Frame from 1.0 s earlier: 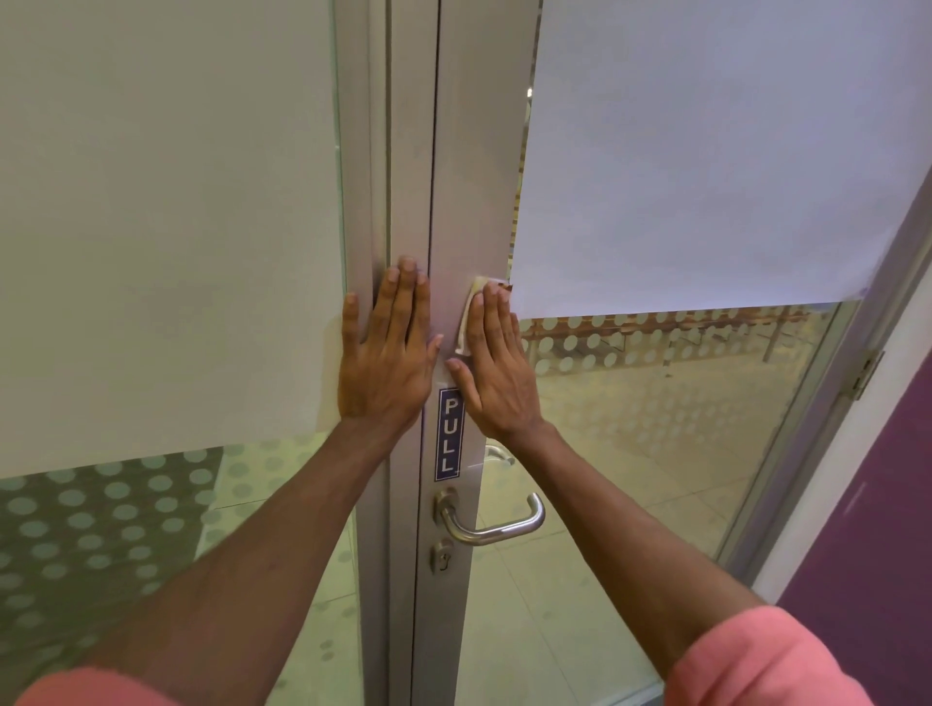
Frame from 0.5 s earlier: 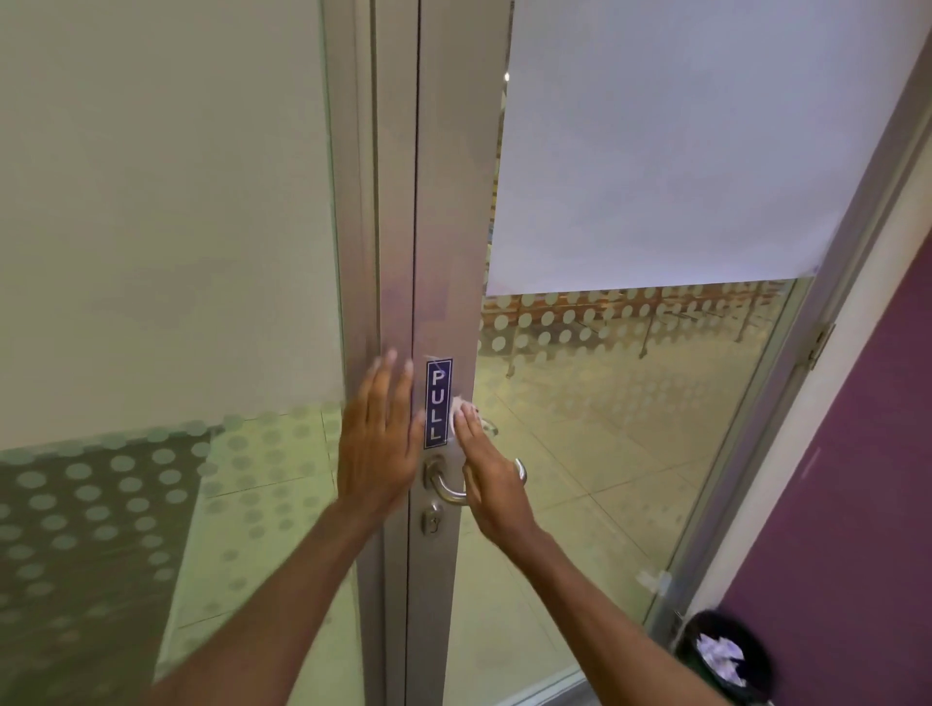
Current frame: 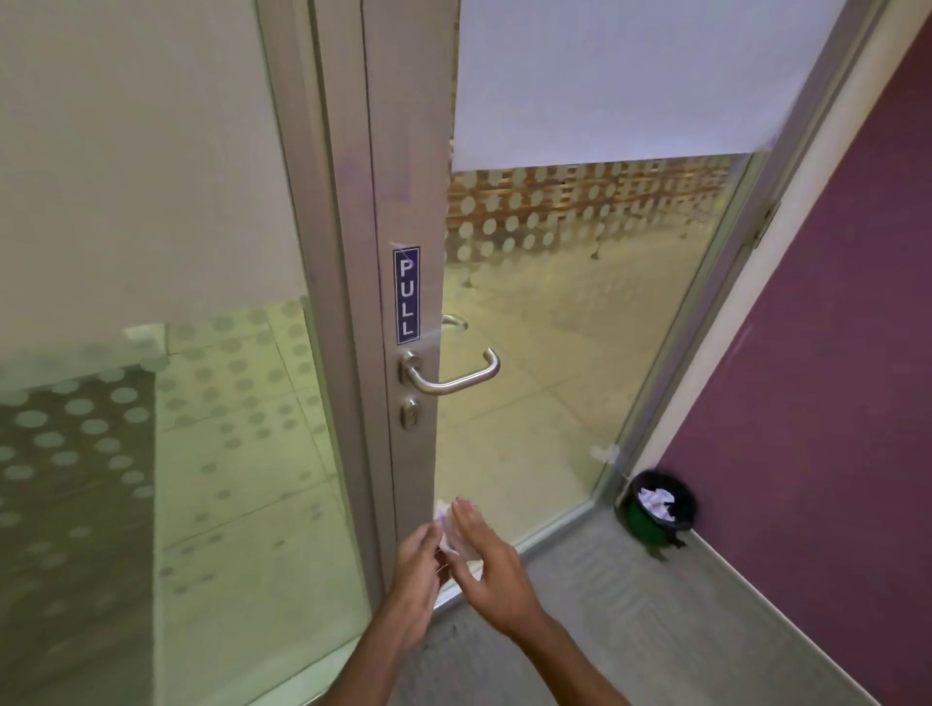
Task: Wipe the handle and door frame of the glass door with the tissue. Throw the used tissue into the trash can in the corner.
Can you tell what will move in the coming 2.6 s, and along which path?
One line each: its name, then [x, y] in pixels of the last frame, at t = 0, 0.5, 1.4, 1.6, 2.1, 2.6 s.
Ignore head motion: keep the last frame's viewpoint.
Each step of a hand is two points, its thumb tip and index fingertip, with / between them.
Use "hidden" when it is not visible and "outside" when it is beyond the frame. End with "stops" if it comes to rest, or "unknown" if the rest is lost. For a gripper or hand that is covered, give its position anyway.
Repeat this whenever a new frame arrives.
white tissue: [451, 531] [608, 588] [768, 533] [751, 478] [748, 412] [754, 415]
left hand: [445, 528]/[464, 530] [594, 571]/[607, 578] [763, 535]/[770, 528] [750, 482]/[751, 472] [740, 416]/[740, 416] [718, 408]/[711, 413]
right hand: [462, 549]/[465, 503] [629, 600]/[631, 566] [785, 529]/[779, 516] [771, 484]/[756, 474] [760, 418]/[755, 413] [763, 412]/[758, 412]

